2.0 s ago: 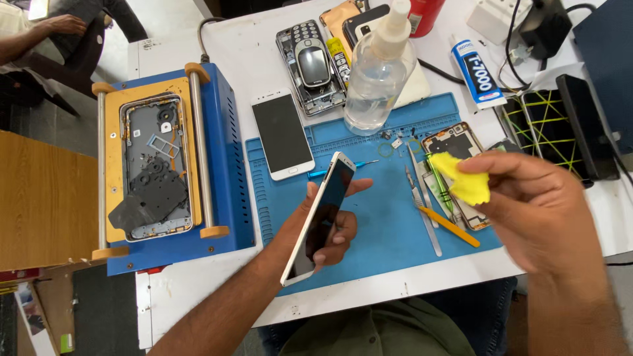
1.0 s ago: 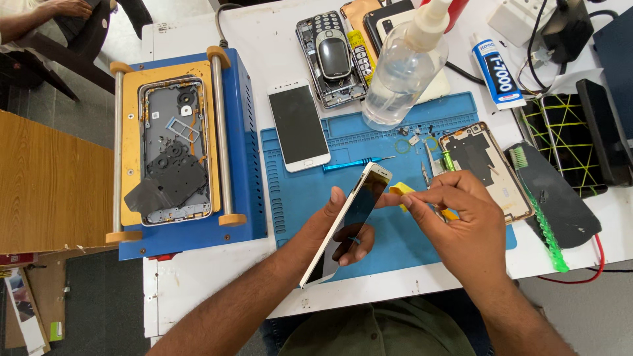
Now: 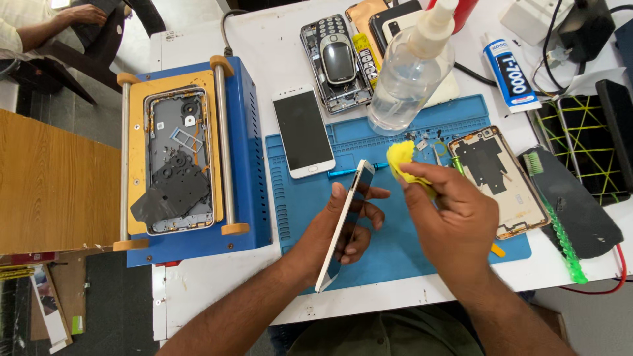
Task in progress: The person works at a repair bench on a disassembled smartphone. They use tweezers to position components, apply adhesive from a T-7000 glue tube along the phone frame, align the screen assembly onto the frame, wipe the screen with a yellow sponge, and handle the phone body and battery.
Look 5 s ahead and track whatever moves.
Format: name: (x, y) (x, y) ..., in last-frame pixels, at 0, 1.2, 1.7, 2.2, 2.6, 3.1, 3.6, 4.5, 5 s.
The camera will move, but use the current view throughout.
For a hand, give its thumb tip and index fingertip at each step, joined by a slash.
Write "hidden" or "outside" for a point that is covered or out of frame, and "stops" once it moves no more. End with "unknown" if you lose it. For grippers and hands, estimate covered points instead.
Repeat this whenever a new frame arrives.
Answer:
white smartphone with exposed battery: (344, 224) (334, 194) (338, 204) (329, 195) (345, 203) (363, 229) (373, 226) (345, 194) (343, 192)
yellow cleaning cloth: (403, 162) (365, 307) (410, 246) (332, 252) (384, 239) (356, 174) (382, 160) (373, 242) (395, 224)
left hand: (335, 180)/(386, 198) (288, 166)/(361, 163) (314, 179)/(357, 157) (305, 170)/(341, 151) (307, 172)/(366, 153) (324, 217)/(383, 176) (373, 211)/(391, 191) (324, 174)/(332, 137) (322, 172)/(342, 141)
right hand: (408, 184)/(410, 168) (387, 314)/(379, 297) (439, 249)/(428, 223) (346, 287)/(332, 274) (395, 269)/(382, 253) (351, 255)/(347, 192) (380, 208)/(385, 164) (375, 274)/(368, 256) (393, 260)/(395, 235)

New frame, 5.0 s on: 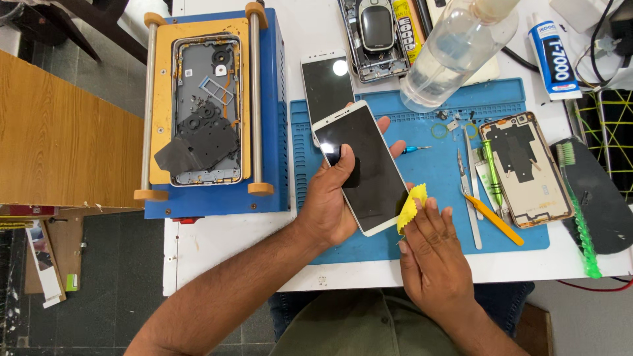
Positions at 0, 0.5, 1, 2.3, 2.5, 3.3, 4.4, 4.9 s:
white smartphone with exposed battery: (363, 168) (382, 190) (381, 181) (374, 191) (377, 197) (380, 184) (384, 217) (388, 218)
yellow cleaning cloth: (411, 206) (419, 223) (415, 217) (540, 175) (540, 175) (540, 175) (533, 176) (569, 135)
left hand: (345, 145)/(366, 116) (373, 171)/(397, 143) (354, 180)/(371, 132) (376, 176)/(391, 141) (380, 182)/(395, 145) (385, 191)/(396, 130) (354, 226)/(336, 169) (372, 200)/(360, 156)
right hand: (404, 242)/(408, 217) (416, 237)/(419, 210) (415, 234)/(419, 224) (600, 234)/(614, 229) (611, 281)/(630, 272) (429, 277)/(446, 221) (511, 191)/(531, 160) (573, 140)/(587, 121)

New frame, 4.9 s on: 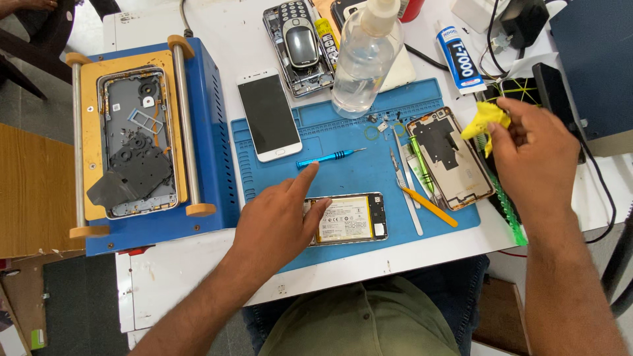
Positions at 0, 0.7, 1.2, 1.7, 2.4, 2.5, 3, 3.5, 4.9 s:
yellow cleaning cloth: (486, 123) (456, 72) (445, 92) stops
rose-gold phone back cover: (450, 158) (450, 158) (450, 158) (450, 158) (450, 158) (450, 158) (450, 158) (450, 158) (536, 129)
left hand: (325, 205)/(310, 165) (331, 200)/(335, 186) stops
right hand: (492, 126)/(500, 108) (456, 81)/(460, 66) (442, 168)/(444, 162) (455, 167)/(461, 157) (456, 163)/(464, 160) (454, 163)/(464, 160) (469, 154)/(477, 152) (483, 143)/(475, 134) (569, 138)/(579, 128)

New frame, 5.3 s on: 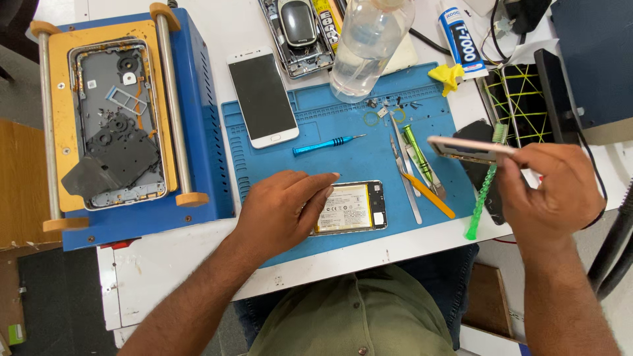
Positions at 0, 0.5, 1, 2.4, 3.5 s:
rose-gold phone back cover: (485, 151) (373, 146) (356, 153) stops
left hand: (328, 193)/(333, 180) (361, 202)/(361, 151) (330, 180)/(335, 169) (332, 174)/(337, 168) (334, 177)/(341, 164)
right hand: (507, 150)/(520, 159) (410, 140)/(402, 146) (409, 192)/(406, 182) (389, 183)/(376, 175) (406, 180)/(410, 176)

